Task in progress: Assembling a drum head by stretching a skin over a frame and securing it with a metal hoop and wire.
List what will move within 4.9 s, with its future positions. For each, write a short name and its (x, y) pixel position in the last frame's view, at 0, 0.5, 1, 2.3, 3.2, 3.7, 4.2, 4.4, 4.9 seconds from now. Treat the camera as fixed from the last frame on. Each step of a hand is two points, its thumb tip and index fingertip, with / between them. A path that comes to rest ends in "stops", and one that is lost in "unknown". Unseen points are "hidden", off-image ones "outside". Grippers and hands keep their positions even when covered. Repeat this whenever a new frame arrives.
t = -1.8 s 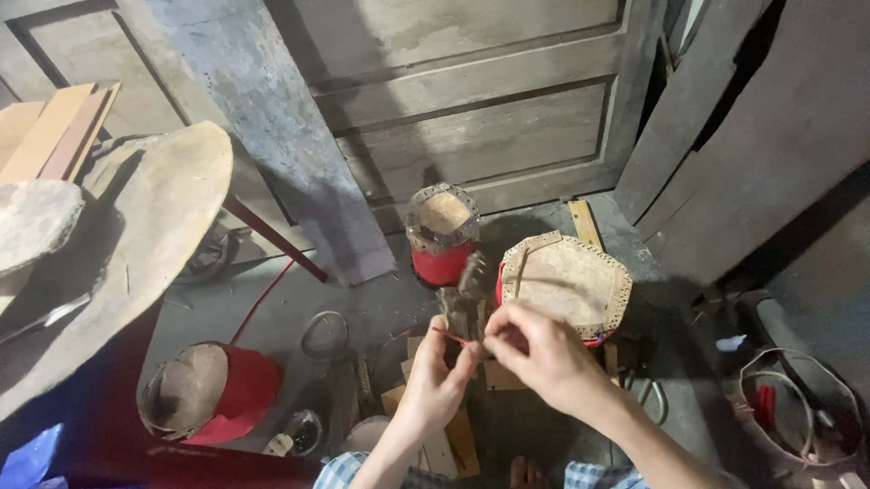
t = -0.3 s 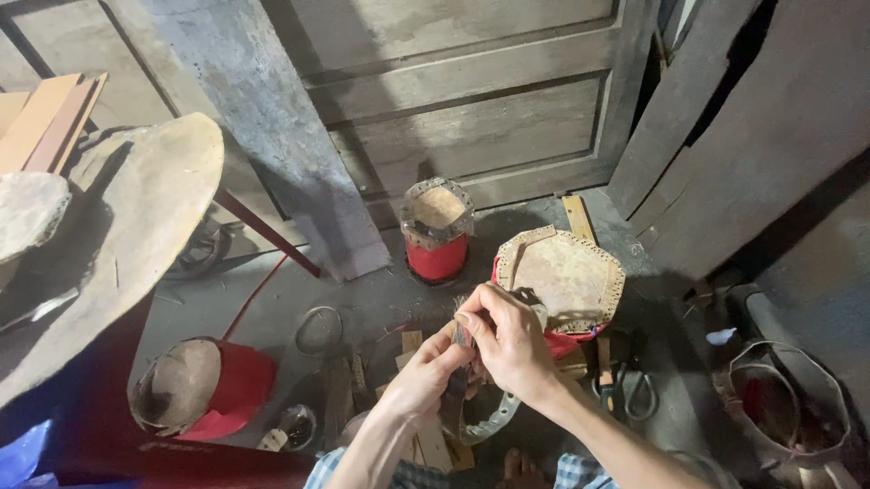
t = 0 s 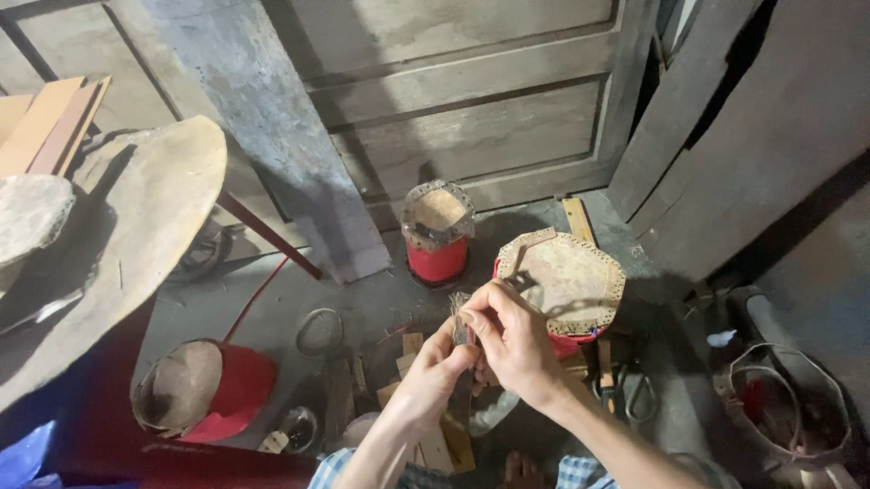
perforated metal hoop tied with red wire: (476, 364) (460, 308) (449, 284) (462, 306) (503, 289) (508, 317) (558, 271) (569, 267) (565, 282)
left hand: (474, 352)/(484, 331) (465, 347)/(471, 333) (468, 340)/(459, 331) (454, 319)/(476, 308) (485, 314)/(488, 292) (499, 308)/(497, 269) (437, 257)/(443, 220) (466, 244)/(473, 236) (482, 241)/(502, 239)
right hand: (467, 315)/(471, 317) (464, 320)/(466, 323) (470, 317)/(474, 322) (495, 284)/(483, 280) (495, 289)/(499, 310) (515, 269)/(506, 292) (731, 197)/(649, 213) (675, 231)/(654, 223) (647, 259)/(630, 266)

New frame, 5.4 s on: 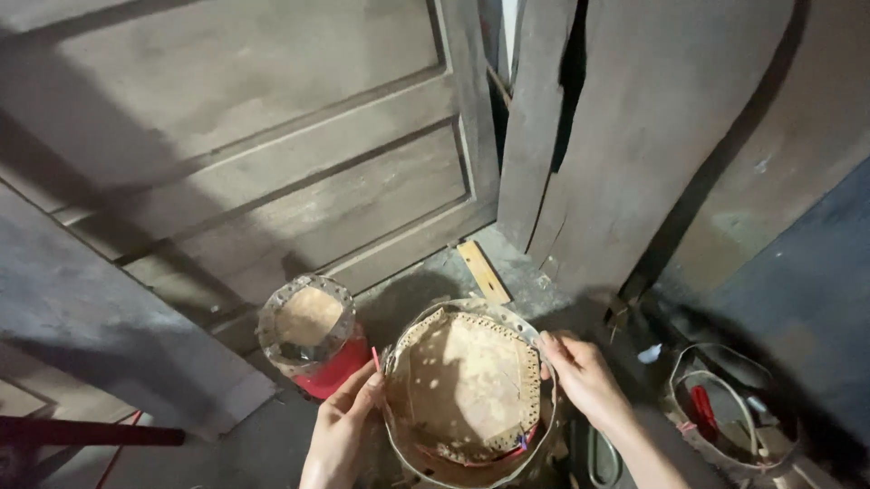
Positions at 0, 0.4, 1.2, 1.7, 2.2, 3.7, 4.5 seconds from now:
left hand: (374, 380)/(382, 362) (381, 373)/(385, 356) (374, 373)/(364, 351) (378, 368)/(373, 339) (375, 359)/(370, 338) (405, 431)/(376, 399) (399, 438)/(402, 439)
right hand: (545, 339)/(534, 358) (539, 329)/(533, 353) (537, 341)/(528, 339) (538, 342)/(530, 336) (537, 339)/(524, 341) (548, 398)/(543, 376) (525, 410)/(528, 381)

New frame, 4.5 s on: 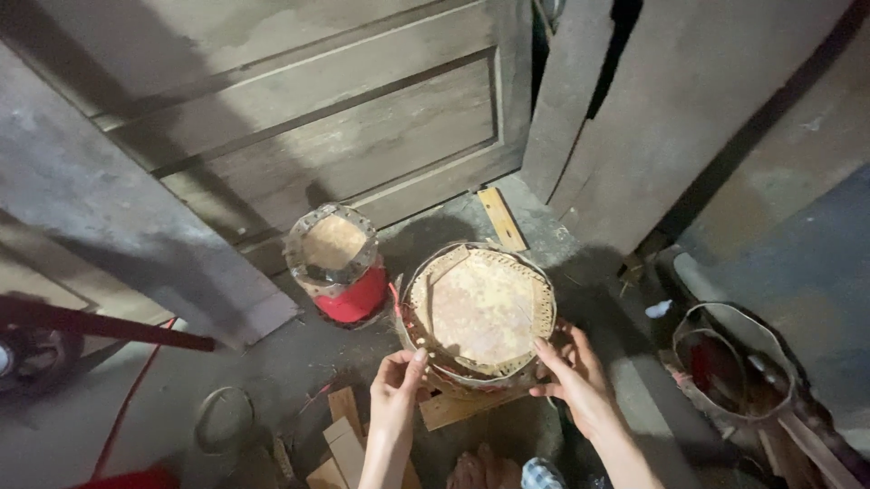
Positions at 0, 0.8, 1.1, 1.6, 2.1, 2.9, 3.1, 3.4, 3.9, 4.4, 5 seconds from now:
left hand: (418, 356)/(420, 358) (416, 353)/(417, 348) (408, 351)/(417, 351) (417, 358)/(413, 350) (427, 360)/(420, 350) (427, 360)/(424, 349) (428, 363)/(426, 351) (419, 354)/(428, 352) (397, 305)/(407, 297) (403, 292)/(420, 295) (406, 283)/(415, 280)
right hand: (539, 344)/(544, 320) (539, 348)/(541, 329) (541, 349)/(544, 328) (541, 349)/(541, 330) (546, 352)/(542, 328) (550, 358)/(546, 333) (548, 359)/(545, 334) (549, 360)/(549, 333) (588, 307)/(583, 291) (554, 272)/(536, 272) (556, 242)/(547, 225)

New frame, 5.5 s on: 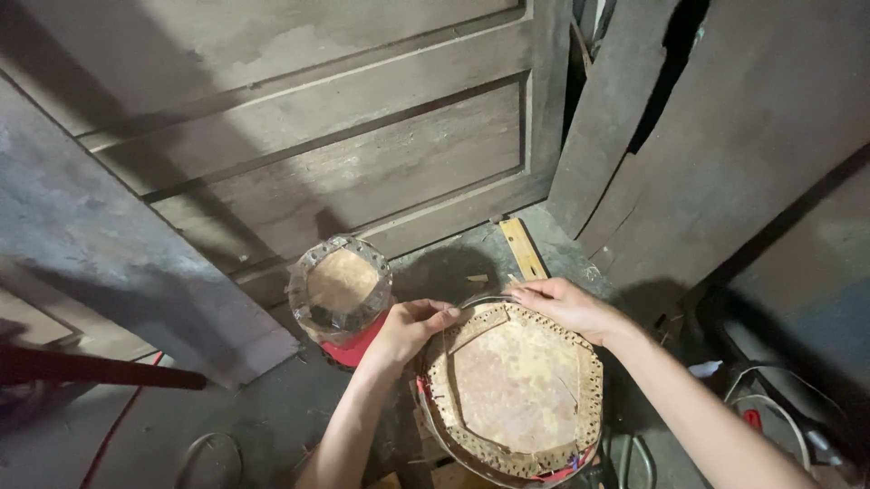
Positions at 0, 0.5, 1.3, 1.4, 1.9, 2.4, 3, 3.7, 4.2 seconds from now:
left hand: (459, 316)/(456, 314) (453, 313)/(451, 317) (444, 314)/(446, 314) (443, 317)/(445, 316) (448, 318)/(449, 316) (376, 337)/(389, 321) (408, 371)/(431, 350) (419, 373)/(426, 352) (411, 370)/(433, 352)
right hand: (518, 295)/(505, 295) (515, 296)/(506, 298) (514, 299)/(505, 300) (513, 299)/(506, 298) (512, 294)/(506, 300) (583, 286)/(553, 293) (612, 347)/(573, 341) (614, 365)/(583, 360) (613, 352)/(576, 326)

